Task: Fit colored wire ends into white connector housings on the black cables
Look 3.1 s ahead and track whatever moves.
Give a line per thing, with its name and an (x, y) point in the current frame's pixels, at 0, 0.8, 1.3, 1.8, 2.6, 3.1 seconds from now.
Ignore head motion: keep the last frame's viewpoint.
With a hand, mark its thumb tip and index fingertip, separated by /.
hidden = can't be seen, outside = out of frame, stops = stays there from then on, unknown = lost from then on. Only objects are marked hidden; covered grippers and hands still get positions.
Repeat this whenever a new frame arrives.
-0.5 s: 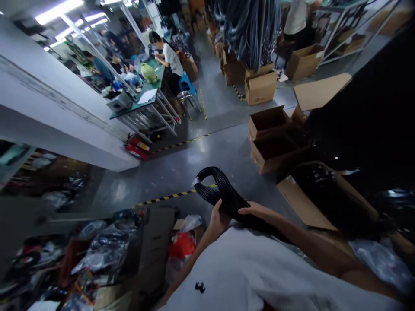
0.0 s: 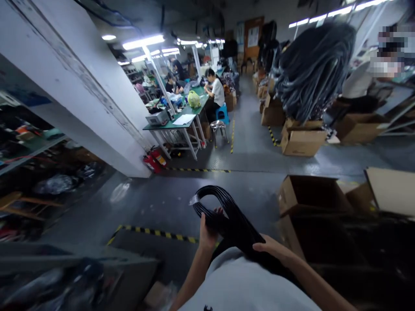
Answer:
black cable bundle with plastic wrap: (232, 225) (226, 132) (226, 97) (226, 65) (236, 68) (234, 64)
left hand: (205, 211)/(217, 209) (205, 117)/(210, 119) (221, 95)/(227, 100) (229, 75)/(234, 77) (225, 67)/(233, 66) (232, 60)/(234, 64)
right hand: (252, 246)/(243, 238) (233, 142)/(233, 149) (237, 122)/(237, 125) unknown

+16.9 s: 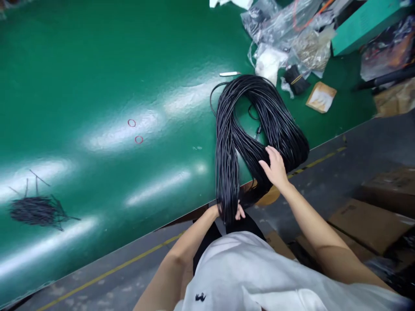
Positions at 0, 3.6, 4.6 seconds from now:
long looped black cable bundle: (259, 134) (217, 199) (194, 175)
left hand: (237, 199)/(241, 207) (173, 269)/(169, 285) (73, 280)/(89, 293)
right hand: (261, 159)/(263, 148) (412, 256)/(389, 237) (247, 133)/(244, 135)

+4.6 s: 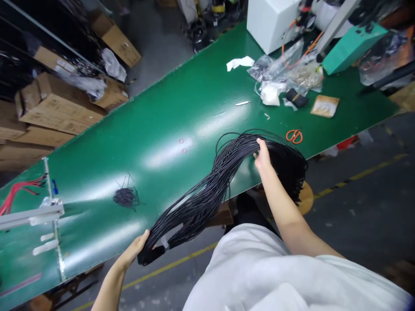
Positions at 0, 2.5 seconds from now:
long looped black cable bundle: (220, 177) (117, 176)
left hand: (151, 228)/(154, 247) (132, 236)/(145, 228)
right hand: (257, 138)/(256, 140) outside

